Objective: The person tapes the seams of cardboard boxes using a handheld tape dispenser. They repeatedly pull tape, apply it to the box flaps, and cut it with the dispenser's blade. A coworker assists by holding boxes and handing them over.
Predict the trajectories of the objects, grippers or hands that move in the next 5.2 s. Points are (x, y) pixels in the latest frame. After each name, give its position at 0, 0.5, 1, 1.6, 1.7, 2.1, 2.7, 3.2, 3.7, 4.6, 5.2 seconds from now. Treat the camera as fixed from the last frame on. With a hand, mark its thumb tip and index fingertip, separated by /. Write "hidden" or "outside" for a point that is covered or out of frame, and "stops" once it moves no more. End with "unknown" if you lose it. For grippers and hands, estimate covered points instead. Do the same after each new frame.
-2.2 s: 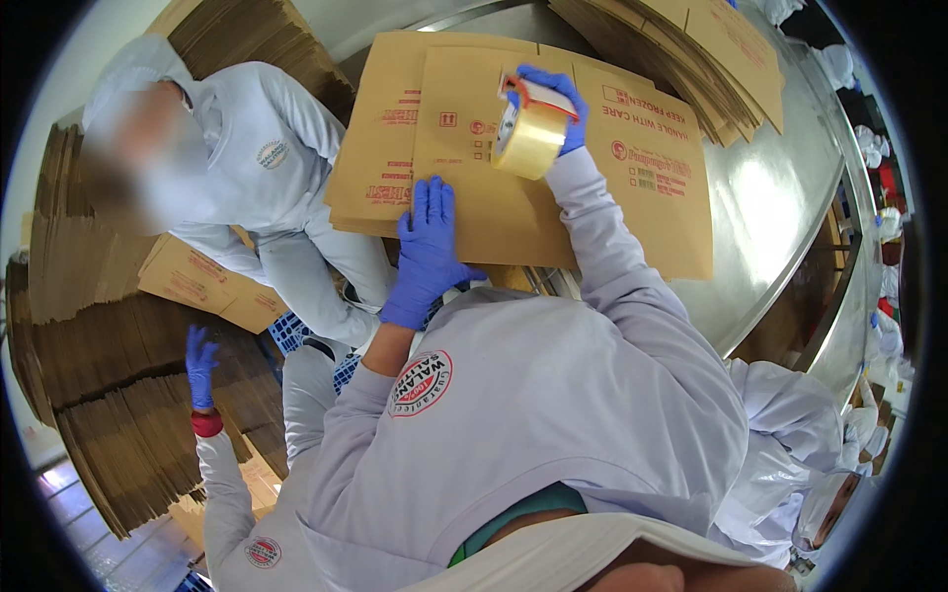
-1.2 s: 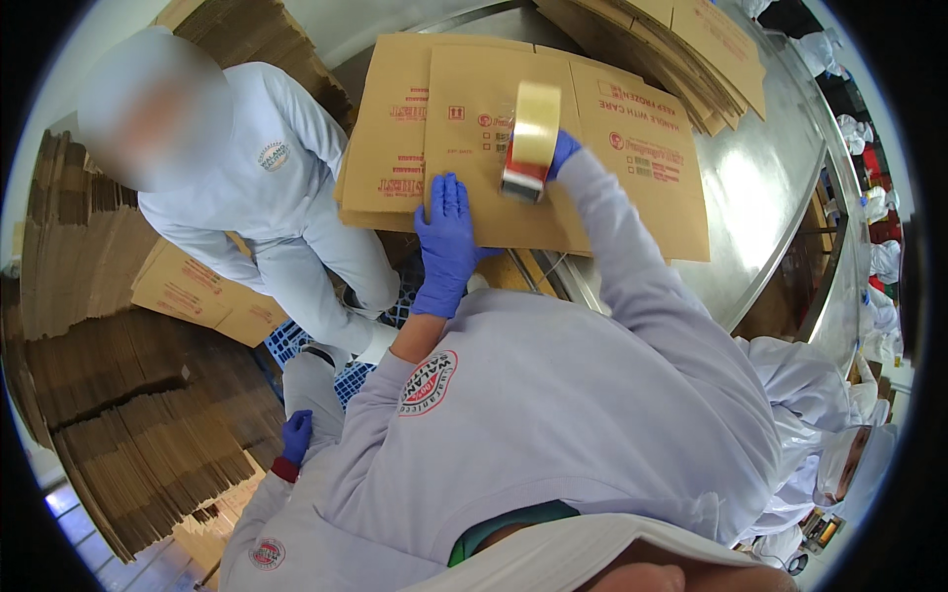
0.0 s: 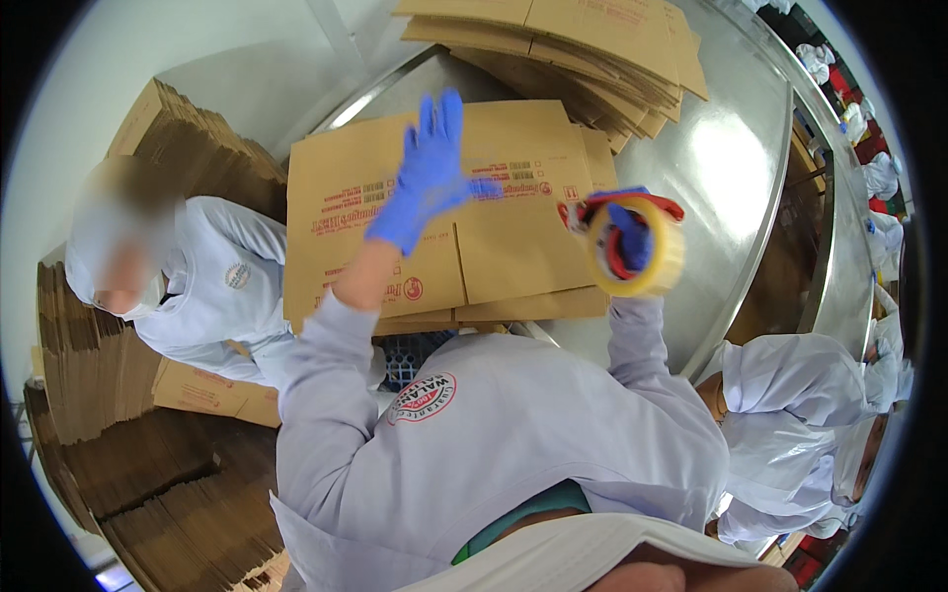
red tape dispenser with clear tape roll: (630, 240) (526, 172) (553, 166) (667, 231) (702, 243) (785, 341) (627, 257) (420, 204) (439, 289) (459, 288) (508, 224)
flattened cardboard box with red print: (444, 207) (444, 207) (444, 207) (440, 233) (443, 242) (437, 166) (466, 225) (441, 250) (441, 256) (420, 264) (419, 271)
left hand: (492, 185)/(451, 95) (509, 299)/(473, 235) (511, 296)/(472, 233) (476, 310)/(476, 272) (475, 314)/(480, 283) (465, 103)/(454, 16) (393, 324)/(347, 254) (432, 336)/(375, 287) (429, 331)/(375, 286) (434, 332)/(378, 291) (428, 334)/(390, 289)
right hand: (616, 215)/(621, 202) (527, 139)/(517, 143) (533, 167)/(533, 162) (657, 210)/(651, 214) (699, 220)/(691, 223) (804, 328)/(785, 291) (619, 234)/(621, 215) (415, 161)/(406, 168) (434, 245)/(412, 255) (440, 241)/(435, 241) (492, 202)/(488, 193)

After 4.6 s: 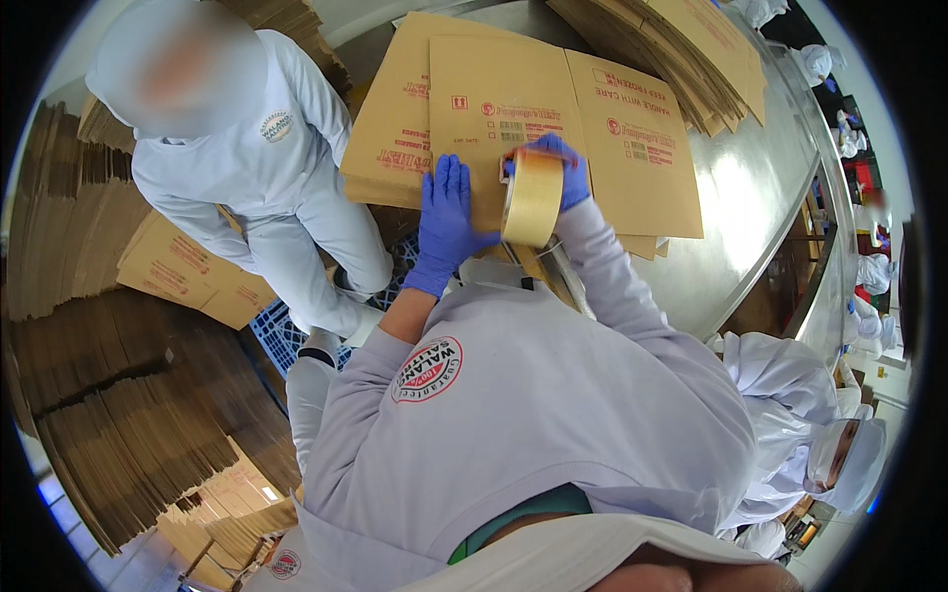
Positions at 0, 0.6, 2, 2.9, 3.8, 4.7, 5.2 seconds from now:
red tape dispenser with clear tape roll: (532, 195) (590, 155) (616, 132) (630, 164) (759, 313) (748, 286) (734, 270)
flattened cardboard box with red print: (563, 136) (562, 141) (725, 57) stops
flattened cardboard box with red print: (393, 118) (393, 118) (393, 118) (393, 118) (544, 137) (587, 38) (558, 145)
left hand: (499, 229)/(461, 168) (492, 229)/(476, 169) (576, 241)/(563, 165) (578, 233)/(565, 162) (514, 202)/(541, 175) outside (544, 27)/outside
right hand: (531, 145)/(522, 145) (584, 131)/(580, 123) (631, 105)/(620, 107) (627, 142)/(626, 141) (778, 309)/(774, 279) (767, 277)/(756, 244) (747, 248)/(733, 226)

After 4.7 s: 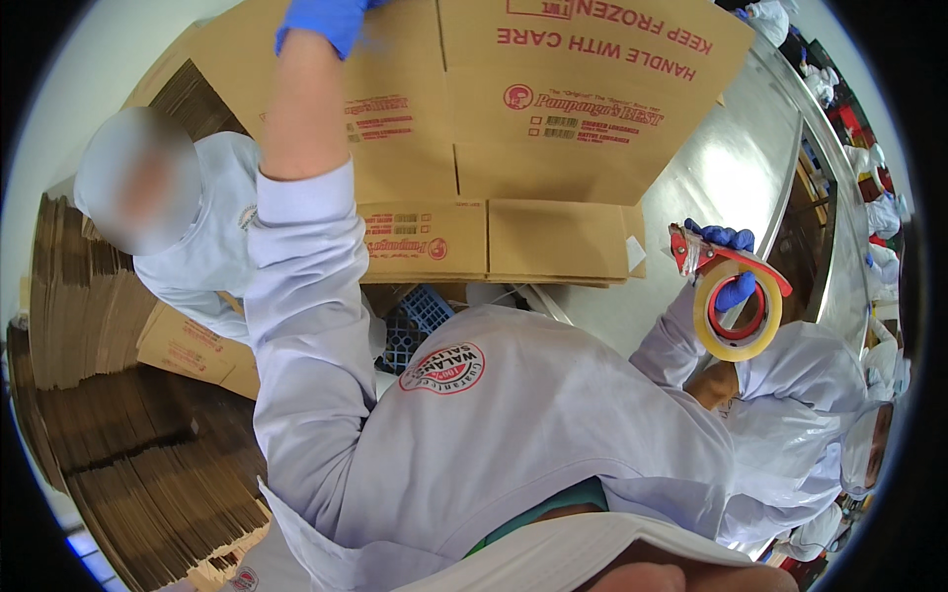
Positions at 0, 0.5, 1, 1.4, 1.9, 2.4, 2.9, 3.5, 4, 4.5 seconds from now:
red tape dispenser with clear tape roll: (732, 296) (710, 284) (653, 267) (643, 277) (636, 275) (615, 261) (520, 164) (527, 159) (656, 240) (674, 288)
flattened cardboard box with red print: (456, 89) (495, 196) (502, 200) (503, 199) (472, 218) (575, 197) (567, 190) (567, 196) (580, 202) (536, 214)
left hand: outside (459, 76)/(449, 33) (348, 289)/(319, 282) (367, 293)/(371, 302) (321, 263)/(315, 261) (473, 247)/(436, 192) (497, 283)/(464, 214) (502, 285)/(467, 215) (474, 236)/(433, 198) (402, 277)/(403, 254)
right hand: (751, 280)/(733, 245) (720, 255)/(702, 233) (653, 225)/(645, 212) (652, 177)/(631, 165) (629, 188)/(618, 174) (602, 232)/(603, 216) (529, 125)/(516, 131) (527, 143)/(514, 143) (640, 220)/(643, 204) (663, 276)/(649, 264)

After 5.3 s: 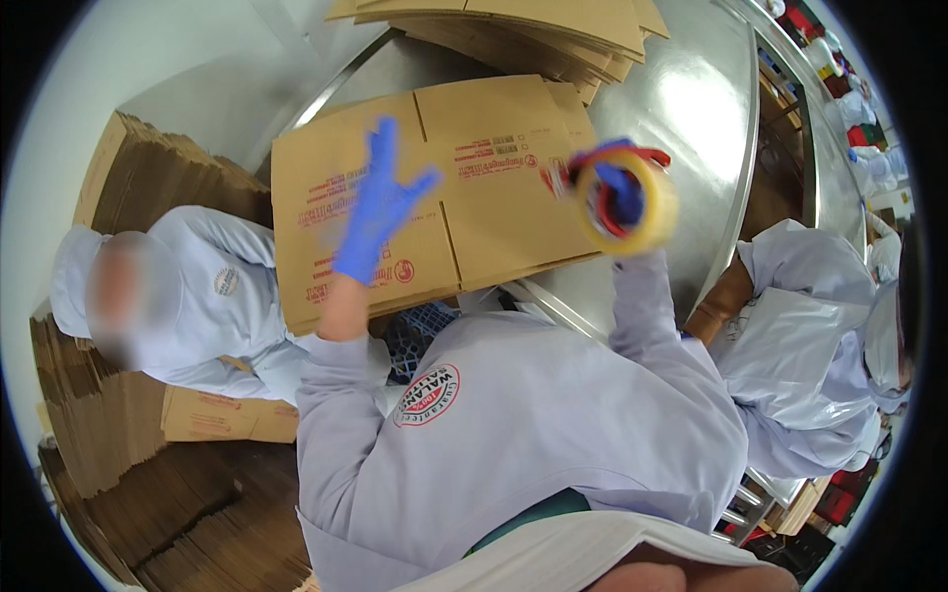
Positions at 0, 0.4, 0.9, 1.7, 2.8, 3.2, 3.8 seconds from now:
red tape dispenser with clear tape roll: (619, 194) (499, 139) (527, 198) (768, 276) (547, 186) (432, 174) (463, 223)
flattened cardboard box with red print: (432, 192) (432, 192) (432, 192) (425, 196) (463, 186) (478, 169) (467, 166)
left hand: (416, 162)/(368, 116) (503, 270)/(453, 209) unknown
right hand: (607, 175)/(601, 168) (502, 99)/(491, 107) (520, 156)/(509, 158) (750, 226)/(731, 198) (527, 173)/(515, 160) (421, 130)/(412, 135) (444, 189)/(435, 197)

